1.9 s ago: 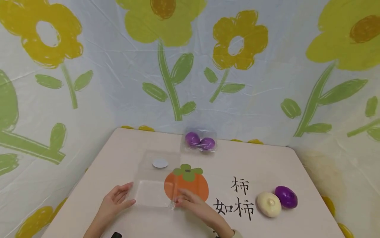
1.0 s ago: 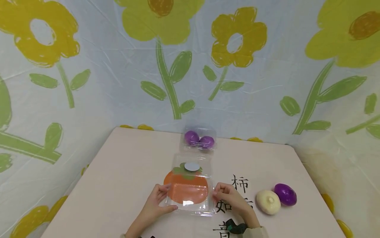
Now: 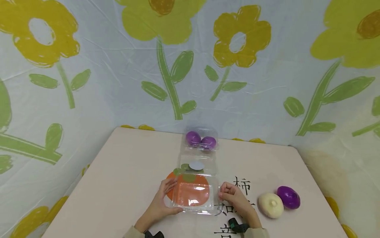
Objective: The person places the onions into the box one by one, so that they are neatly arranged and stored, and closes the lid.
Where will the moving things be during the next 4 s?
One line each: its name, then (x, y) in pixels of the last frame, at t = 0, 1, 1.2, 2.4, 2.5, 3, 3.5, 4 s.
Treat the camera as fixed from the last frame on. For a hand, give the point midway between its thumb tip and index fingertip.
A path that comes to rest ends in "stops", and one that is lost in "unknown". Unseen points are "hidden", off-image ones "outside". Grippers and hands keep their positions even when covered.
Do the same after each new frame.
white onion: (271, 206) (271, 206) (271, 206) (267, 205) (267, 205) (265, 202) (262, 200) (254, 192)
right hand: (221, 196) (268, 194) (266, 196) (265, 201) (265, 201) (264, 200) (260, 196) (251, 188)

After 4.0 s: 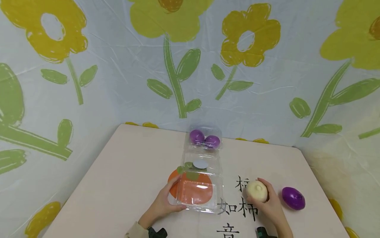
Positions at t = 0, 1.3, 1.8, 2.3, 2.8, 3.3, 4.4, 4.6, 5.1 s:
white onion: (257, 192) (205, 184) (192, 189) (192, 191) (191, 188) (192, 188) (195, 192) stops
right hand: (255, 188) (202, 184) (189, 189) (192, 190) (190, 189) (198, 185) (290, 178) (302, 183) (300, 190)

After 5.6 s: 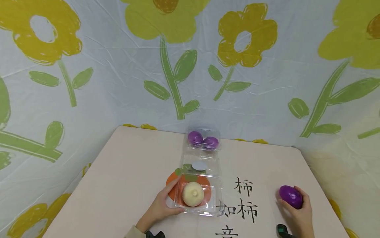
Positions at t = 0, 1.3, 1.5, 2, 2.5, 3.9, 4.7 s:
purple onion: (291, 197) (283, 185) (277, 182) (258, 182) (227, 191) (209, 201) (211, 202)
right hand: (291, 194) (282, 182) (276, 180) (255, 181) (224, 191) (212, 187) (221, 174)

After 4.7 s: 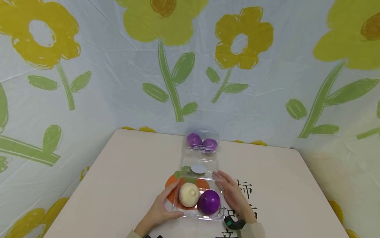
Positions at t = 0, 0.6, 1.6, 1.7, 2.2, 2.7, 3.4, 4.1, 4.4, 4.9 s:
left hand: (182, 198) (182, 199) (183, 202) (183, 202) (184, 195) (184, 192) (182, 193) (177, 208) stops
right hand: (220, 176) (221, 176) (221, 179) (221, 178) (224, 157) (227, 157) (227, 198) (225, 198) (226, 208) (222, 214)

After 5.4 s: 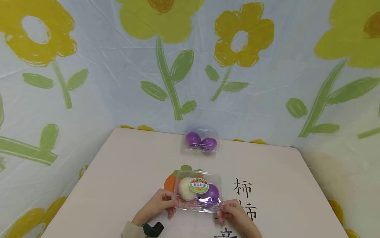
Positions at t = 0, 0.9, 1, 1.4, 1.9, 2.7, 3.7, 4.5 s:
clear plastic clamshell box with sticker: (199, 192) (199, 192) (199, 191) (199, 192) (199, 192) (199, 191) (200, 184) (200, 169)
left hand: (177, 207) (175, 207) (175, 207) (171, 197) (175, 187) (181, 192) (182, 185) (183, 170)
right hand: (220, 213) (222, 213) (224, 214) (231, 204) (228, 189) (220, 193) (220, 186) (219, 171)

